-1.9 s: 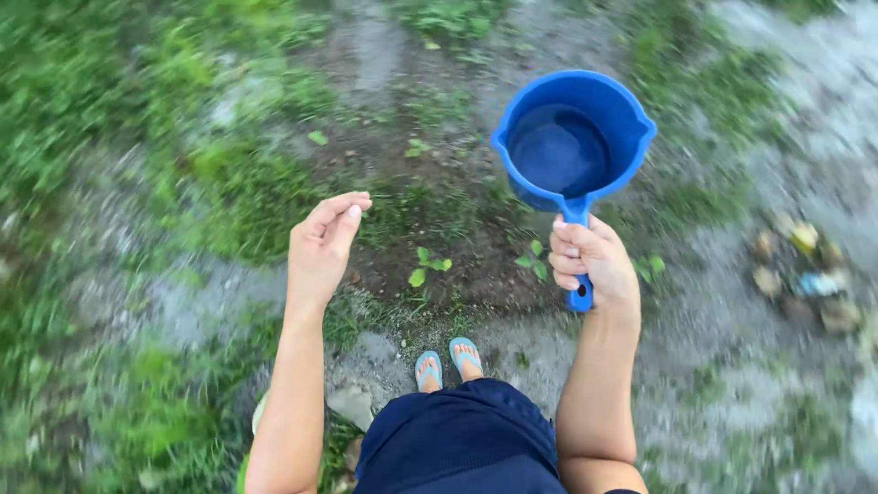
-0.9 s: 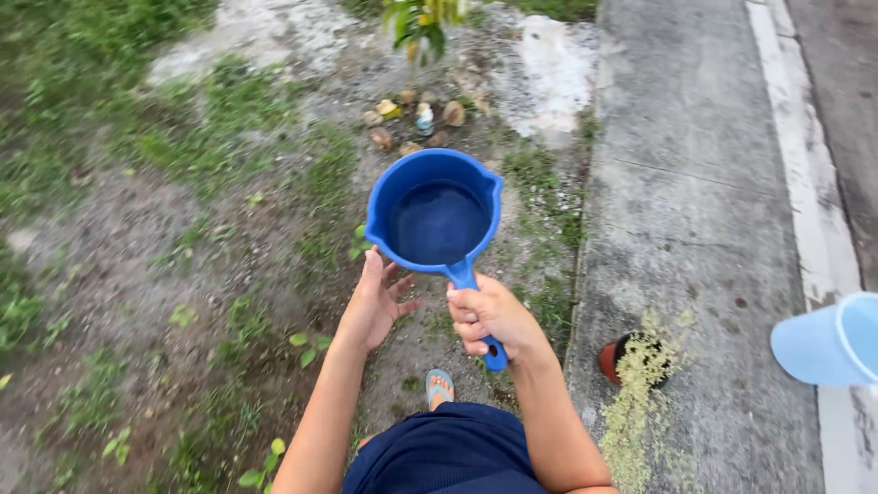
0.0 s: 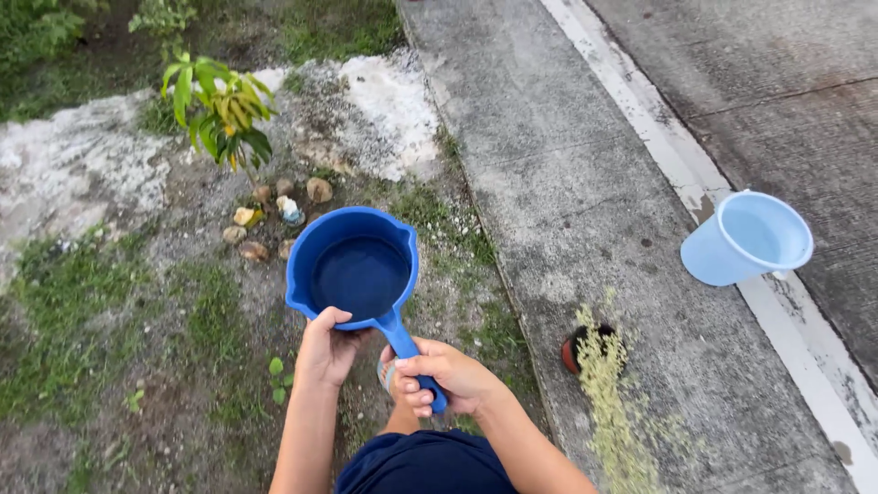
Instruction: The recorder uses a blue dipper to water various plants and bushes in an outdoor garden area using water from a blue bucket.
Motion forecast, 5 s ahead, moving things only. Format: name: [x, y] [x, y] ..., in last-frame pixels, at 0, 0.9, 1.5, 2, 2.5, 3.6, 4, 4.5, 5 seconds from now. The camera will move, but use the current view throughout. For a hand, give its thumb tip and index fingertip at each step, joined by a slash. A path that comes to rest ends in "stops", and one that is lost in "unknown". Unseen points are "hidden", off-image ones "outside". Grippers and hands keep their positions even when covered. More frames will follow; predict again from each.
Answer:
blue plastic dipper: [355, 274] [310, 142] [351, 59] [468, 3] outside outside outside outside outside
left hand: [346, 314]/[352, 293] [305, 187]/[315, 179] [350, 105]/[351, 99] [449, 43]/[455, 43] outside outside outside outside outside
right hand: [401, 364]/[387, 359] [351, 208]/[346, 211] [405, 103]/[410, 106] [484, 48]/[488, 55] outside outside outside outside outside

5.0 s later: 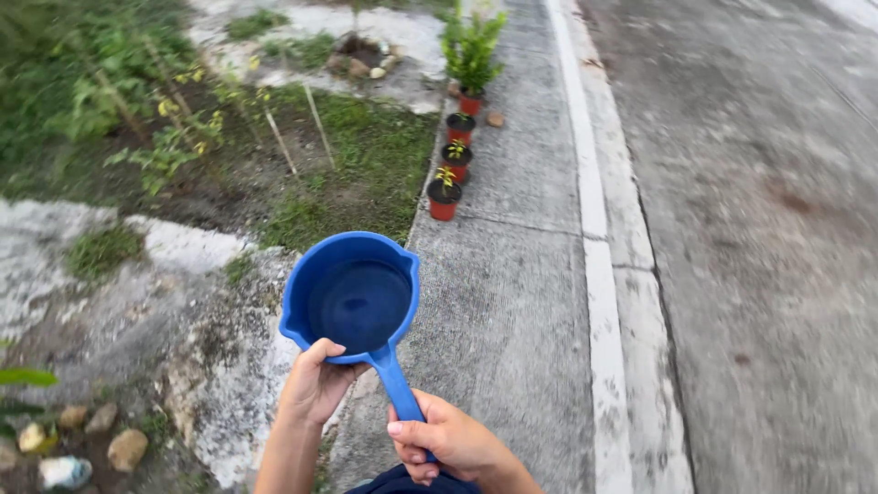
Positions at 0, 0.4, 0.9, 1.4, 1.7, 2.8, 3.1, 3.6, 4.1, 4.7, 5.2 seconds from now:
blue plastic dipper: [353, 303] [342, 299] [346, 373] [392, 443] [453, 404] [698, 167] [693, 125] [667, 88] [668, 45] [672, 11] outside
left hand: [339, 346]/[357, 328] [345, 348]/[348, 325] [353, 421]/[351, 395] [395, 493]/[390, 461] [449, 450]/[440, 421] [693, 194]/[670, 187] [687, 148]/[668, 143] [662, 108]/[645, 105] [667, 68]/[655, 67] [668, 27]/[660, 30] outside
right hand: [391, 429]/[397, 428] [440, 383]/[440, 381] [472, 448]/[471, 444] outside [577, 479]/[559, 484] [733, 230]/[726, 231] [715, 180]/[708, 182] [691, 123]/[685, 127] [703, 73]/[700, 79] [688, 37]/[685, 42] [673, 4]/[668, 6]

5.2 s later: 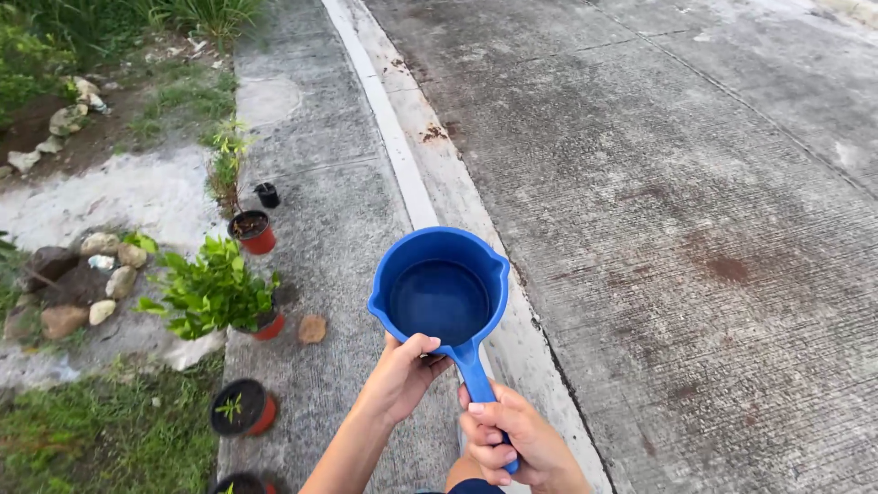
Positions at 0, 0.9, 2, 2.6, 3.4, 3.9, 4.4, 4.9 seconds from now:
blue plastic dipper: [440, 296] [401, 116] [302, 19] outside outside outside outside outside
left hand: [434, 341]/[427, 314] [399, 146]/[395, 139] [307, 40]/[304, 37] [283, 16]/[277, 17] outside outside outside outside
right hand: [476, 407]/[466, 403] [424, 162]/[422, 166] [329, 44]/[327, 48] [303, 10]/[302, 15] outside outside outside outside

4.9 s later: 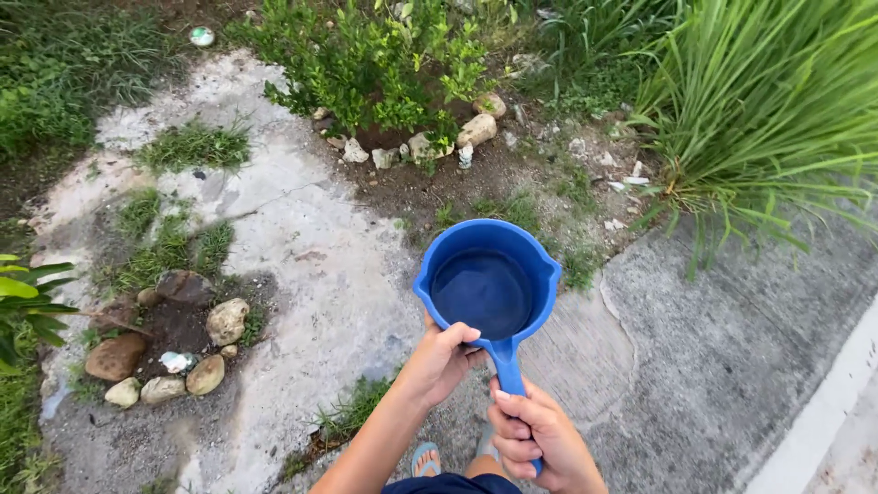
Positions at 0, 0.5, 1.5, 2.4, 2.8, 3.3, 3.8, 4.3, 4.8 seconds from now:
blue plastic dipper: [487, 290] [420, 199] [355, 92] [342, 2] outside outside outside outside outside
left hand: [473, 332]/[453, 295] [422, 240]/[417, 228] [353, 129]/[356, 124] [329, 22]/[324, 21] outside outside outside outside outside
right hand: [503, 394]/[499, 398] [465, 266]/[465, 267] [378, 121]/[375, 125] [351, 33]/[354, 35] outside outside outside outside outside

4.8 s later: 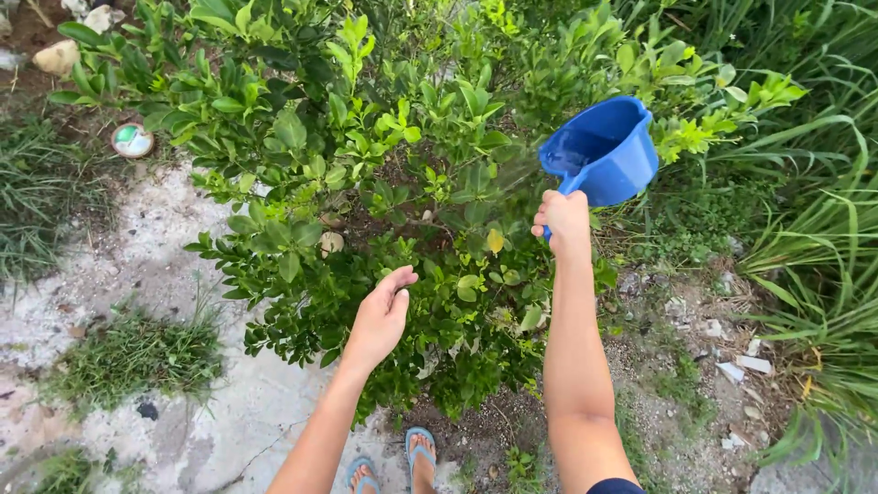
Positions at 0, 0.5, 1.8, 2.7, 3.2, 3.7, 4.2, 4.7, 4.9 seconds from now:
blue plastic dipper: [599, 155] [593, 160] [615, 138] [653, 181] [610, 144] [593, 152] [485, 139] [349, 224] [353, 220]
left hand: [403, 291]/[409, 269] [398, 293]/[404, 271] [388, 304]/[394, 279] [390, 305]/[398, 282] [378, 308]/[386, 284] [372, 307]/[379, 284] [375, 307]/[382, 285] [294, 279]/[354, 264] [291, 266]/[348, 252]
right hand: [545, 193]/[550, 204] [575, 188]/[588, 200] [594, 166]/[604, 172] [617, 217]/[624, 223] [570, 187]/[578, 194] [581, 178]/[586, 185] [548, 200]/[506, 220] [448, 243]/[433, 275] [454, 232]/[446, 260]

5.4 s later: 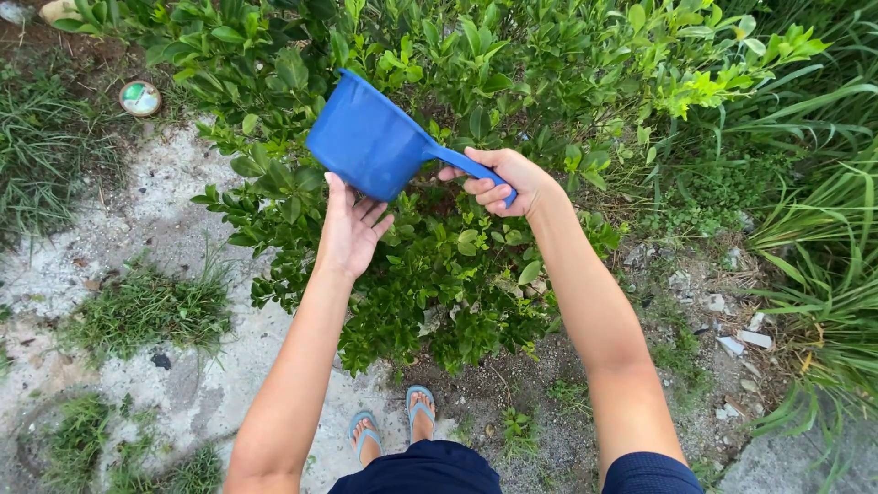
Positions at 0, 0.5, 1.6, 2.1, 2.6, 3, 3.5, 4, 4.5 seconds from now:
blue plastic dipper: [375, 139] [395, 123] [427, 82] [431, 83] [422, 147] [450, 206] [633, 460] outside outside
left hand: [328, 174]/[354, 180] [353, 155]/[375, 165] [382, 113]/[389, 123] [412, 137]/[402, 133] [382, 207]/[400, 205] [393, 241]/[400, 223] [565, 428]/[583, 402] outside outside
right hand: [470, 148]/[446, 176] [490, 136]/[468, 162] [514, 122]/[489, 137] [507, 141]/[489, 154] [517, 195]/[490, 216] [488, 302]/[480, 293] outside outside outside

